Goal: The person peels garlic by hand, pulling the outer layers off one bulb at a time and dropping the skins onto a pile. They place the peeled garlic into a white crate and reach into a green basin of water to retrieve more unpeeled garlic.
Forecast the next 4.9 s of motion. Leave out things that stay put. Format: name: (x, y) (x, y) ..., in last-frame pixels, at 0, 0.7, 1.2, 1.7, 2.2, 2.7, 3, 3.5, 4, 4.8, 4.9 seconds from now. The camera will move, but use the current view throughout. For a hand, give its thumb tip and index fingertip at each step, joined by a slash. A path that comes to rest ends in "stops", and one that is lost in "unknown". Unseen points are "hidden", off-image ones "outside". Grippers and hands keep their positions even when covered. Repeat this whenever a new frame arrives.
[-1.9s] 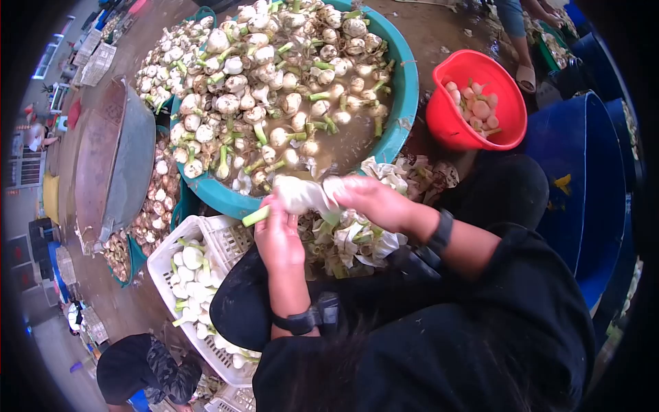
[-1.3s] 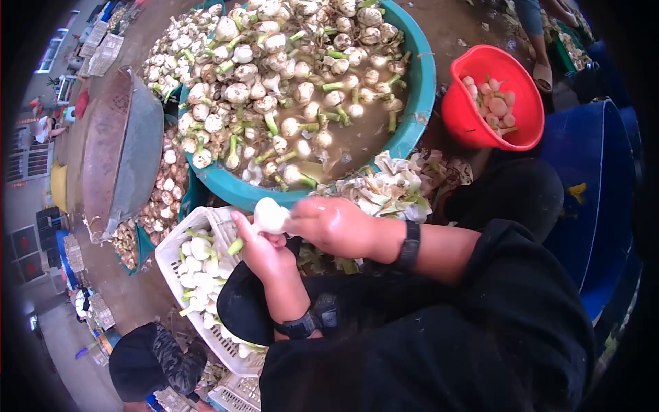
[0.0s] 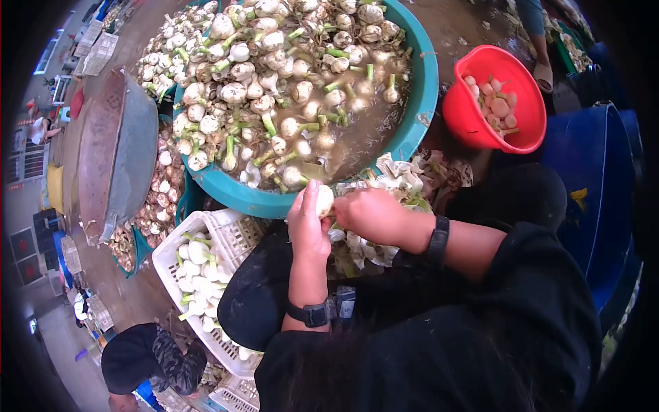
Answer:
garlic bulb: (320, 200) (343, 202) (289, 194) (285, 205) hidden hidden hidden hidden hidden hidden hidden
garlic bulb: hidden hidden hidden hidden hidden (320, 207) (319, 212) (330, 212) (314, 195) (276, 222) (201, 293)
left hand: (303, 180)/(318, 180) (343, 209)/(339, 180) (263, 199)/(275, 192) (264, 202)/(278, 196) (167, 329)/(162, 325) (314, 186)/(322, 188) (302, 197)/(312, 178) (344, 222)/(315, 177) (299, 199)/(294, 189) (248, 218)/(255, 216) (183, 289)/(184, 288)
right hand: (341, 213)/(346, 210) (351, 177)/(350, 189) (380, 212)/(384, 202) (352, 223)/(355, 206) (368, 107)/(371, 104) (339, 216)/(348, 207) (335, 190)/(333, 209) (350, 214)/(358, 206) (348, 229)/(344, 226) (295, 216)/(298, 196) (333, 127)/(345, 126)

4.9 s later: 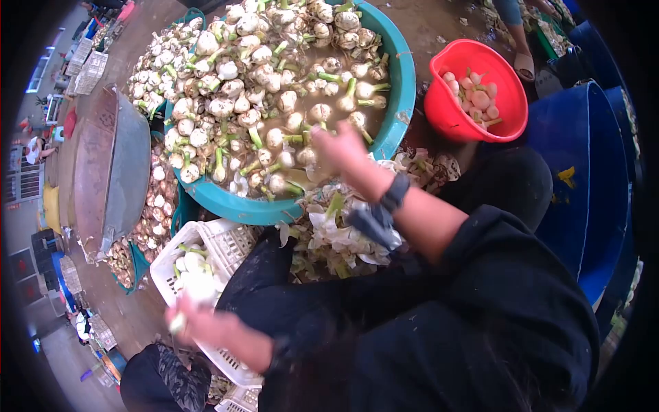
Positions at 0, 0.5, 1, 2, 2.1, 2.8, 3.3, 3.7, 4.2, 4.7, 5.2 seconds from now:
garlic bulb: (357, 121) (299, 166) (308, 205) (292, 197) (304, 204) (291, 205) (258, 218) (333, 180) hidden hidden hidden
garlic bulb: hidden hidden hidden hidden hidden hidden hidden hidden (335, 150) (309, 203) (320, 206)
left hand: (178, 292)/(179, 291) (275, 180)/(282, 179) (291, 189)/(303, 172) (266, 195)/(277, 194) (274, 194)/(282, 195) (278, 207)/(279, 218) (243, 213)/(255, 213) (260, 216)/(277, 195) (282, 187)/(285, 183) (297, 185)/(312, 189) (315, 214)/(313, 186)
right hand: (314, 132)/(327, 130) (315, 164)/(321, 177) (326, 197)/(325, 213) (352, 225)/(341, 200) (315, 197)/(304, 170) (312, 208)/(325, 205) (362, 174)/(360, 185) (334, 150)/(321, 174) (328, 140)/(332, 140) (321, 203)/(328, 203) (321, 183)/(320, 193)

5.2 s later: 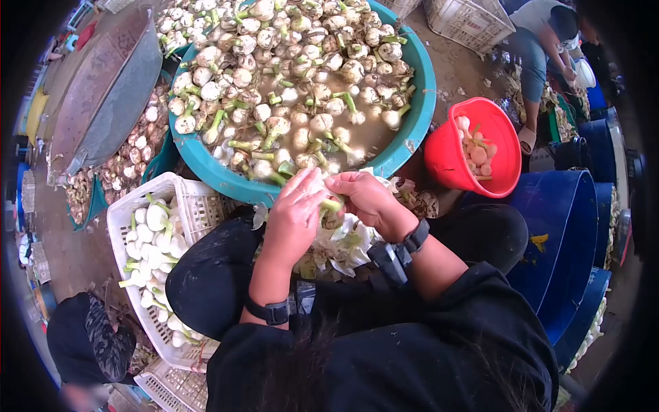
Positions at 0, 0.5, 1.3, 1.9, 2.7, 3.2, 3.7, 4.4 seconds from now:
garlic bulb: (320, 198) (311, 185) (298, 186) (295, 187) (487, 132) hidden hidden hidden
garlic bulb: hidden hidden hidden hidden hidden (285, 179) (309, 195) (320, 184)
left hand: (313, 204)/(323, 176) (304, 181)/(298, 168) (290, 184)/(280, 192) (284, 183)/(276, 193) (253, 172)/(268, 171) (276, 160)/(278, 153) (306, 179)/(313, 171) (314, 188)/(312, 176)
right hand: (327, 176)/(322, 186) (336, 195)/(338, 176) (320, 186)/(326, 189) (317, 187)/(324, 189) (415, 94)/(375, 97) (300, 160)/(302, 154) (327, 184)/(328, 205) (354, 170)/(342, 177)

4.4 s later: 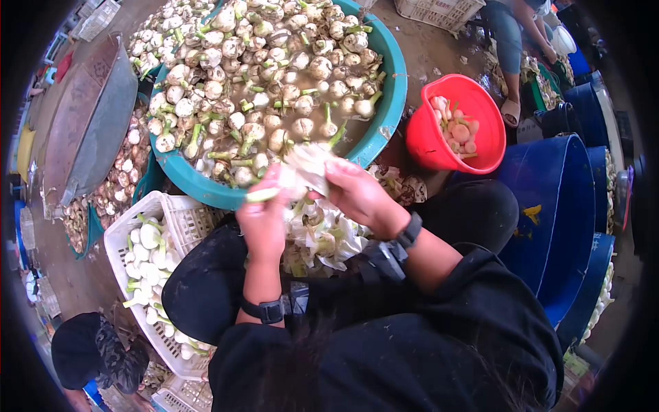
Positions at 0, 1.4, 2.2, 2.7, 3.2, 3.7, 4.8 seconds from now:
garlic bulb: (289, 182) (273, 194) (263, 179) (240, 200) (167, 253) hidden hidden
garlic bulb: hidden hidden hidden hidden hidden (309, 154) (290, 182)
left hand: (284, 187)/(281, 176) (271, 179)/(274, 173) (242, 180)/(250, 176) (206, 196)/(221, 193) (136, 251)/(152, 241) (196, 222)/(188, 205) (290, 196)/(284, 172)
right hand: (321, 164)/(309, 173) (295, 214)/(302, 212) (331, 194)/(319, 191) (274, 216)/(269, 201) (232, 255)/(217, 246) (316, 155)/(322, 158) (302, 168)/(292, 173)

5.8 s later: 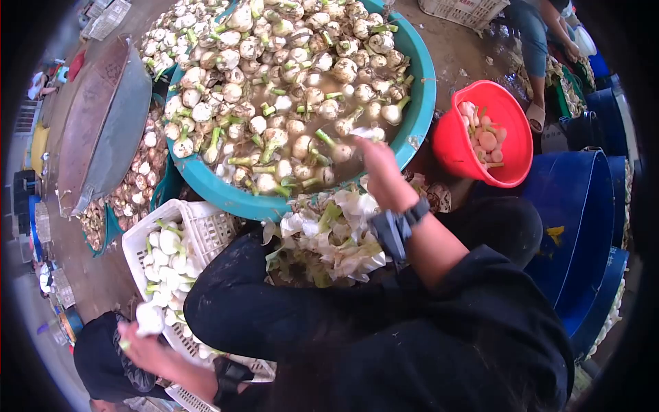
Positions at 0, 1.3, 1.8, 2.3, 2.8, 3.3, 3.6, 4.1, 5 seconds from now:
garlic bulb: hidden (314, 219) (312, 218) (331, 197) (280, 212) (524, 138) hidden hidden hidden
garlic bulb: hidden hidden hidden hidden hidden hidden (312, 178) (311, 214) (317, 219)
left hand: (135, 318)/(130, 314) (312, 197)/(306, 186) (309, 201)/(309, 192) (313, 208)/(316, 195) (261, 197)/(280, 196) (273, 187)/(280, 182) (277, 186)/(279, 182) (305, 196)/(308, 197) (324, 223)/(315, 195)
right hand: (354, 134)/(348, 139) (322, 211)/(324, 205) (330, 223)/(332, 213) (338, 203)/(335, 210) (362, 221)/(363, 207) (325, 163)/(317, 161) (308, 170)/(308, 154) (327, 220)/(335, 220) (325, 202)/(326, 209)

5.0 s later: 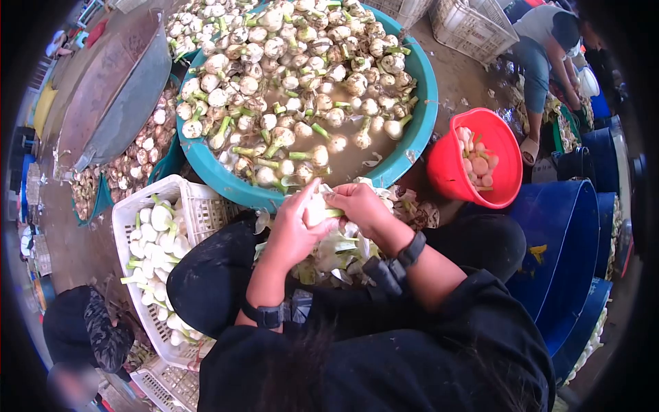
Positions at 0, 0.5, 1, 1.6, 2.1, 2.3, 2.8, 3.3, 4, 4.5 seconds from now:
garlic bulb: (316, 208) (271, 187) (264, 202) (136, 317) hidden hidden hidden hidden hidden hidden
garlic bulb: (337, 143) (337, 143) (337, 143) (303, 170) (275, 192) (283, 206) (300, 210) (272, 187) (251, 209) (237, 208)
left hand: (323, 211)/(318, 185) (261, 186)/(272, 185) (248, 189)/(259, 193) (116, 310)/(119, 310) (265, 173)/(279, 174) (286, 182)/(288, 182) (313, 211)/(305, 181) (250, 186)/(260, 176) (225, 192)/(244, 193) (198, 202)/(219, 194)
right hand: (326, 193)/(326, 200) (407, 199)/(398, 190) (337, 242)/(333, 230) (310, 159)/(303, 152) (294, 172)/(296, 164) (313, 215)/(321, 208) (318, 203)/(319, 207) (351, 230)/(340, 225) (321, 248)/(326, 240) (307, 230)/(324, 219)

